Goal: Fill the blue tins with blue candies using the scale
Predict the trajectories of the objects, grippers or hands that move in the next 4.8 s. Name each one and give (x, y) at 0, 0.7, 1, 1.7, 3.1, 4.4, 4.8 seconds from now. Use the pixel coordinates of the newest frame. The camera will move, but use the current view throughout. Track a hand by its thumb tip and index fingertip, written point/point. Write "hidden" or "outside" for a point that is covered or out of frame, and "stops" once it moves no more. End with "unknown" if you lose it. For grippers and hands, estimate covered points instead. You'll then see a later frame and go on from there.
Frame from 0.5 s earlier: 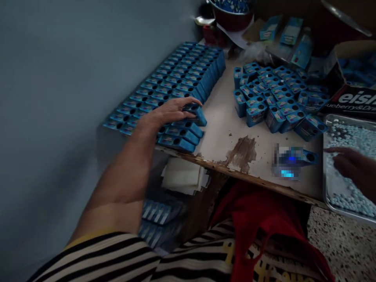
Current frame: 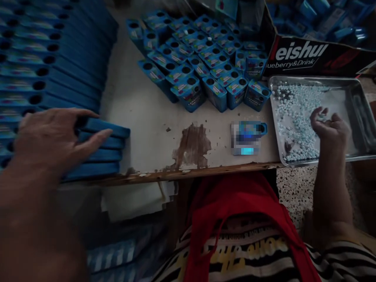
blue candy tin: (85, 116) (93, 126) stops
blue candy tin: (251, 130) (251, 130) (267, 126) (302, 111) (249, 127) (94, 55) (105, 111)
right hand: (328, 105)/(333, 117) (284, 108)/(286, 112) (296, 111)/(289, 113) (287, 112)/(286, 113) (263, 114)/(269, 118) unknown

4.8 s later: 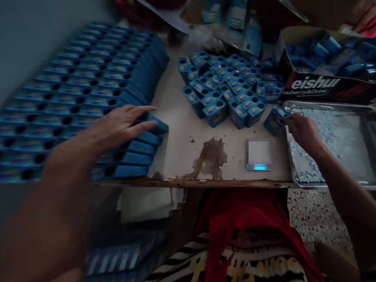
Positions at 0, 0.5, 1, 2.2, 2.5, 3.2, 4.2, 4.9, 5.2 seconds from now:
blue candy tin: (276, 120) (262, 148) (260, 147) (293, 143) (292, 138) (294, 140) (261, 146) stops
left hand: (165, 121)/(156, 115) (160, 133)/(153, 109) (221, 149)/(219, 133) (283, 137)/(295, 137) (284, 132)/(294, 131) (284, 137)/(290, 135) (236, 151)/(228, 138) (237, 148)/(234, 139) (245, 148)/(239, 139)
right hand: (288, 123)/(283, 123) (275, 154)/(267, 152) (317, 140)/(323, 146) (293, 136)/(293, 139) (298, 137)/(298, 139) (294, 138)/(295, 140) (281, 135)/(279, 140) (270, 134)/(274, 139) (272, 133)/(274, 138)

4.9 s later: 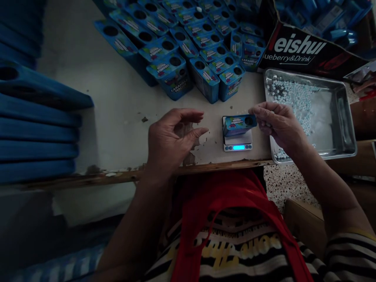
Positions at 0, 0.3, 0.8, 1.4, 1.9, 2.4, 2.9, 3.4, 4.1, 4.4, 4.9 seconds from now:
blue candy tin: (240, 124) (240, 124) (240, 124) (240, 124) (244, 122) (230, 126) (185, 118) (188, 102) (192, 102) (170, 95) (17, 58)
blue candy tin: (231, 81) (231, 81) (231, 81) (231, 81) (231, 83) (252, 100) (245, 129) stops
left hand: (208, 127)/(203, 115) (219, 126)/(210, 115) (220, 133)/(214, 116) (227, 126)/(221, 109) (240, 131)/(245, 112) (232, 131)/(237, 114) (202, 121)/(185, 98) (200, 110)/(189, 88) (201, 116)/(195, 93) (186, 110)/(174, 85) (82, 70)/(50, 45)
right hand: (248, 107)/(253, 115) (251, 106)/(254, 114) (240, 123)/(240, 114) (242, 74)/(239, 68) (240, 80)/(238, 82) (262, 100)/(257, 100) (263, 106)/(268, 112) (274, 104)/(270, 99) (201, 92)/(191, 92) (199, 70)/(198, 65) (277, 98)/(276, 106)

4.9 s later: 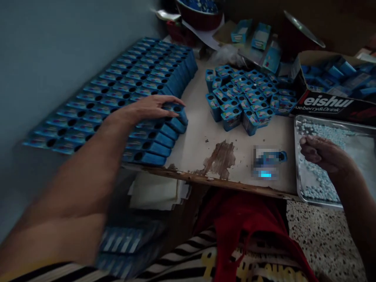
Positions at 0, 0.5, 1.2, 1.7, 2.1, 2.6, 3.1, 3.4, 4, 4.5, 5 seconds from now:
blue candy tin: (176, 112) (181, 118) stops
blue candy tin: (273, 157) (273, 157) (272, 158) (269, 159) (268, 158) (272, 158) (272, 159) (272, 159) (272, 159) (310, 143) (292, 140)
left hand: (191, 115)/(184, 105) (206, 127)/(206, 103) (259, 168)/(254, 150) (254, 163)/(256, 146) (256, 161)/(255, 147) (264, 155)/(264, 155) (256, 147)/(255, 142) (230, 147)/(225, 142) (250, 161)/(246, 144) (300, 154)/(307, 157) (287, 145)/(280, 133)
right hand: (301, 139)/(301, 144) (313, 143)/(312, 149) (282, 155)/(285, 156) (281, 160)/(278, 157) (279, 157)/(280, 156) (307, 146)/(307, 146) (282, 156)/(284, 156) (282, 155)/(285, 153) (309, 148)/(309, 146) (321, 142)/(311, 149) (304, 151)/(302, 147)

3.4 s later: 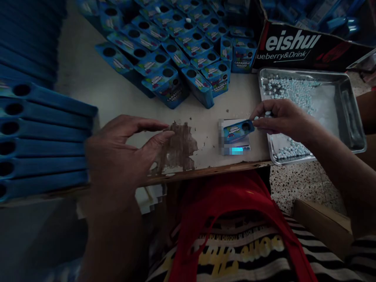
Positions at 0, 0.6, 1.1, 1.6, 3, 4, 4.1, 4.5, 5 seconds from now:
blue candy tin: (238, 131) (238, 131) (279, 102) (258, 102) (235, 128) stops
left hand: (173, 130)/(165, 124) (214, 140)/(202, 120) (270, 118)/(277, 120) (254, 110)/(244, 95) (187, 143)/(174, 124) (201, 143)/(198, 133) (201, 144)/(198, 133) (200, 143)/(194, 132) (220, 144)/(214, 120)
right hand: (247, 125)/(251, 121) (278, 109)/(278, 106) (291, 99)/(281, 109) (275, 113)/(272, 109) (246, 122)/(251, 119) (234, 129)/(248, 123) (229, 131)/(245, 122) (288, 123)/(292, 121) (251, 126)/(246, 123)

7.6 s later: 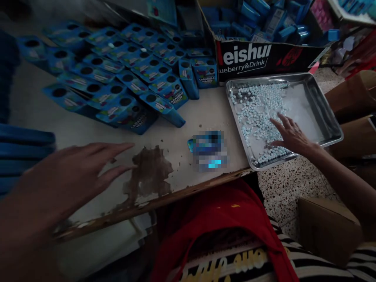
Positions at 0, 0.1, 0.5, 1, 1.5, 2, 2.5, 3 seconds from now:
left hand: (135, 160)/(137, 147) (137, 162)/(141, 149) (156, 165)/(161, 155) (181, 159)/(180, 141) (179, 163)/(170, 137) (166, 166)/(160, 143) (160, 164)/(159, 147) (176, 163)/(164, 143)
right hand: (267, 142)/(268, 120) (264, 142)/(264, 121) (263, 123)/(270, 127) (262, 122)/(268, 123) (223, 125)/(228, 127) (210, 143)/(210, 138) (260, 114)/(269, 116) (239, 127)/(249, 128)

